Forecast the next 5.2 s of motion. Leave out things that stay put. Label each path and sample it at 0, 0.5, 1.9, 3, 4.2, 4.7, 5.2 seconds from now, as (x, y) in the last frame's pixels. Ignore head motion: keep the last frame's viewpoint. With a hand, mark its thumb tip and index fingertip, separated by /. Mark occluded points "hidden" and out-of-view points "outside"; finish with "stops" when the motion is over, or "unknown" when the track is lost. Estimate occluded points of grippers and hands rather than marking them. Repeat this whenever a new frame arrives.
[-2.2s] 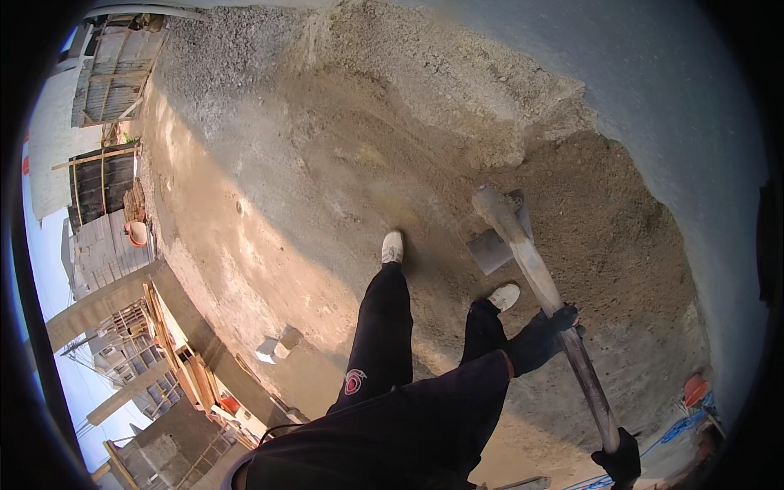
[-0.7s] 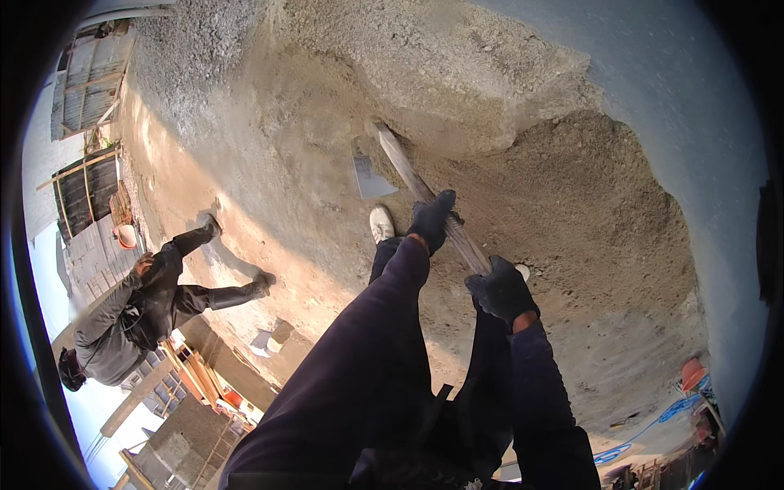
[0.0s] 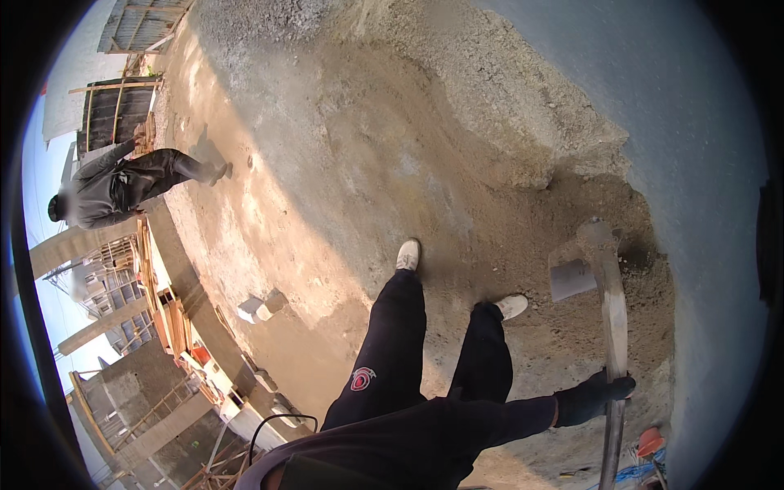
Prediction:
wooden-handled hoe: (612, 306) (338, 138) (480, 266) (528, 313) (525, 357) (484, 300) (575, 377)
left hand: (625, 376)/(625, 376) (357, 149)/(361, 158) (501, 292)/(497, 296) (530, 304)/(521, 308) (549, 369)/(549, 370) (495, 297)/(489, 300) (585, 371)/(580, 374)
right hand: outside/(604, 485) (363, 281)/(383, 276) (499, 362)/(506, 354) (551, 391)/(553, 384) (567, 452)/(578, 445) (499, 369)/(508, 359) (600, 431)/(604, 425)

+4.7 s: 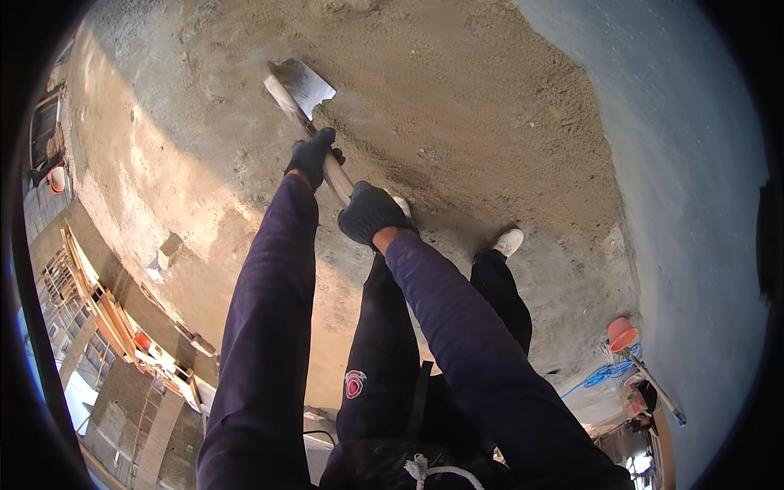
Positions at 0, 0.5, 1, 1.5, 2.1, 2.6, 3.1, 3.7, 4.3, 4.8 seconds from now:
wooden-handled hoe: (306, 127) (477, 222) (573, 243) (365, 186) (498, 252) (610, 257) (464, 226) (591, 252) (505, 278) (590, 276)
left hand: (329, 129)/(327, 138) (496, 221)/(493, 228) (637, 291)/(631, 292) (389, 193)/(384, 205) (523, 250)/(508, 254) (649, 295)/(648, 294) (478, 218)/(468, 223) (604, 248)/(602, 251) (518, 272)/(514, 278) (607, 289)/(601, 290)
right hand: (346, 212)/(360, 201) (547, 303)/(551, 294) (648, 350)/(654, 340) (406, 291)/(410, 287) (556, 321)/(560, 314) (672, 365)/(673, 354) (497, 292)/(496, 287) (650, 325)/(654, 314) (565, 355)/(571, 342) (616, 372)/(622, 362)

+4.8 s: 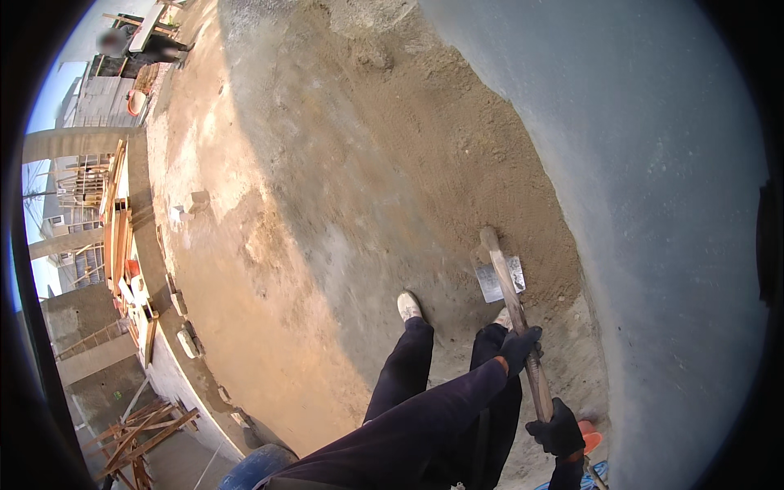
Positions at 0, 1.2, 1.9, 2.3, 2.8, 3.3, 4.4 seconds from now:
wooden-handled hoe: (512, 301) (298, 356) (253, 242) (237, 162) (228, 91) (234, 17) (259, 57)
left hand: (537, 327)/(533, 332) (310, 360)/(312, 363) (256, 273)/(260, 280) (233, 181)/(235, 191) (215, 111)/(215, 118) (219, 30)/(221, 34) (230, 33)/(240, 29)
right hand: (529, 424)/(542, 416) (474, 361)/(475, 370) (351, 76)/(360, 86) (388, 132)/(388, 140) (308, 57)/(311, 65) (251, 12)/(268, 26) (268, 54)/(265, 54)

